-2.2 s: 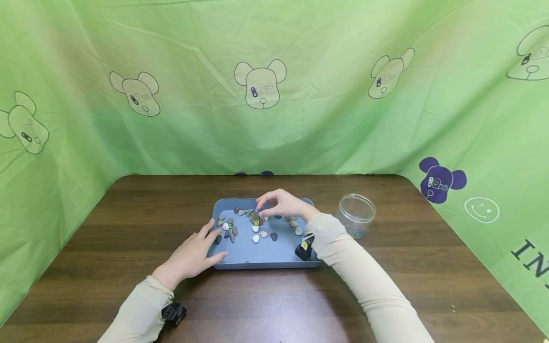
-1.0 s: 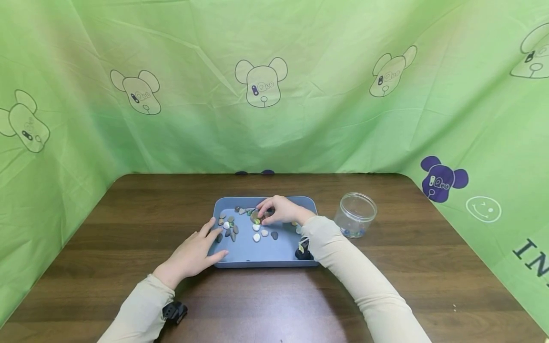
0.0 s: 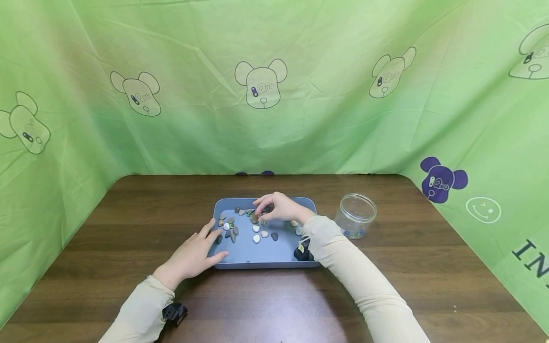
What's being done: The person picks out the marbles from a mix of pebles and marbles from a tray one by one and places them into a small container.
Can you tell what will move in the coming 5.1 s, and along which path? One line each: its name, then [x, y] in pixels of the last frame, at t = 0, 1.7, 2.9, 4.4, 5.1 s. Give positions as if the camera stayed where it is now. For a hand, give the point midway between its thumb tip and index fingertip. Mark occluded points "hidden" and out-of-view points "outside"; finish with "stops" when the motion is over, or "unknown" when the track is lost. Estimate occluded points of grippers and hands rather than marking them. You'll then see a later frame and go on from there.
yellow-green glass marble: [258, 217] [271, 197] [291, 193] [335, 194] [352, 200]
right hand: [272, 218] [285, 199] [305, 193] [349, 194] [367, 200]

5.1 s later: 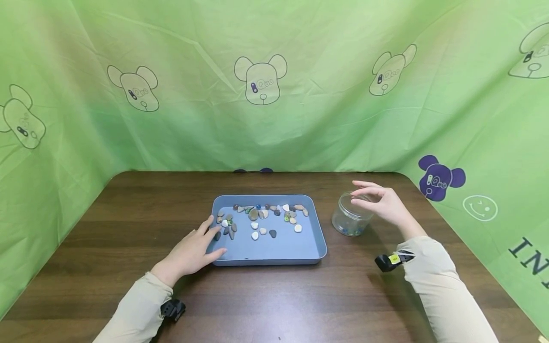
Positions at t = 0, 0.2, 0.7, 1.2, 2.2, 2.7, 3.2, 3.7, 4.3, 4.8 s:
right hand: [366, 198] [368, 199] [369, 199] [368, 199] [341, 187] [322, 188] [305, 188] [298, 194] [299, 209] [299, 216]

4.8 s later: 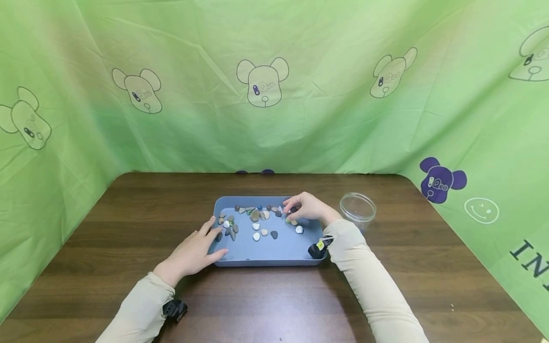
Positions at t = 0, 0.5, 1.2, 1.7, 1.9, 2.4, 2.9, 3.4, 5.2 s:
yellow-green glass marble: [287, 219] [287, 218] [286, 215] [285, 207] [286, 202] [291, 195] [299, 191] [314, 187] [352, 194]
right hand: [301, 217] [301, 220] [300, 216] [299, 207] [300, 203] [305, 196] [315, 191] [329, 188] [369, 192]

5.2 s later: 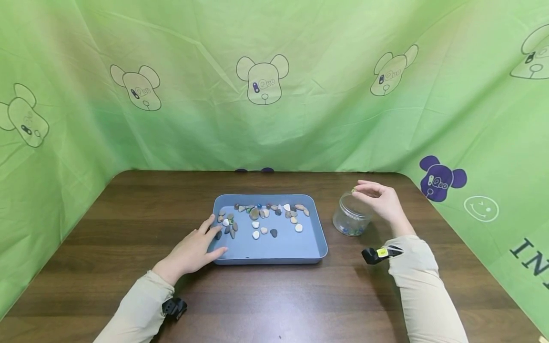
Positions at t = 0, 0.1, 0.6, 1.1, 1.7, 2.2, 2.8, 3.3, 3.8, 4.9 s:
right hand: [369, 191] [368, 192] [367, 197] [367, 198] [354, 183] [328, 180] [308, 182] [295, 187] [290, 192] [282, 203]

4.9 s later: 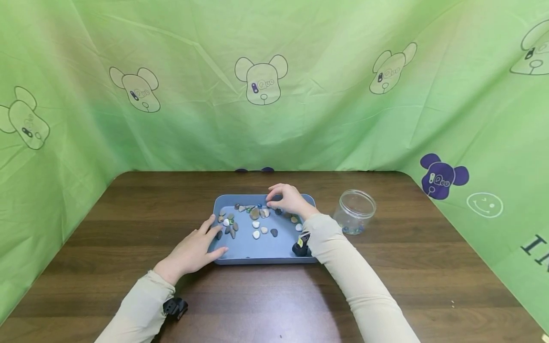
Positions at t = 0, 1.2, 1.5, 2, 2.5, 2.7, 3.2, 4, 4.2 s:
dark glass marble: [269, 207] [270, 208] [269, 207] [267, 202] [266, 197] [268, 196] [275, 193] [295, 192] [300, 192]
right hand: [282, 203] [284, 209] [283, 208] [282, 203] [282, 198] [282, 197] [289, 194] [310, 193] [316, 193]

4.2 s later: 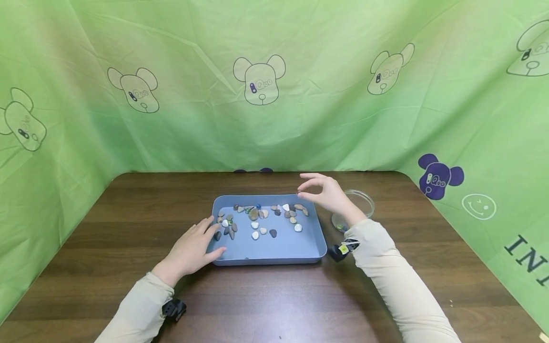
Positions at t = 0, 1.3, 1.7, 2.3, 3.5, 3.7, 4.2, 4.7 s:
dark glass marble: [298, 192] [340, 192] [345, 195] hidden hidden hidden hidden hidden
right hand: [313, 193] [356, 192] [362, 195] [368, 196] [340, 185] [328, 185] [305, 187] [287, 188]

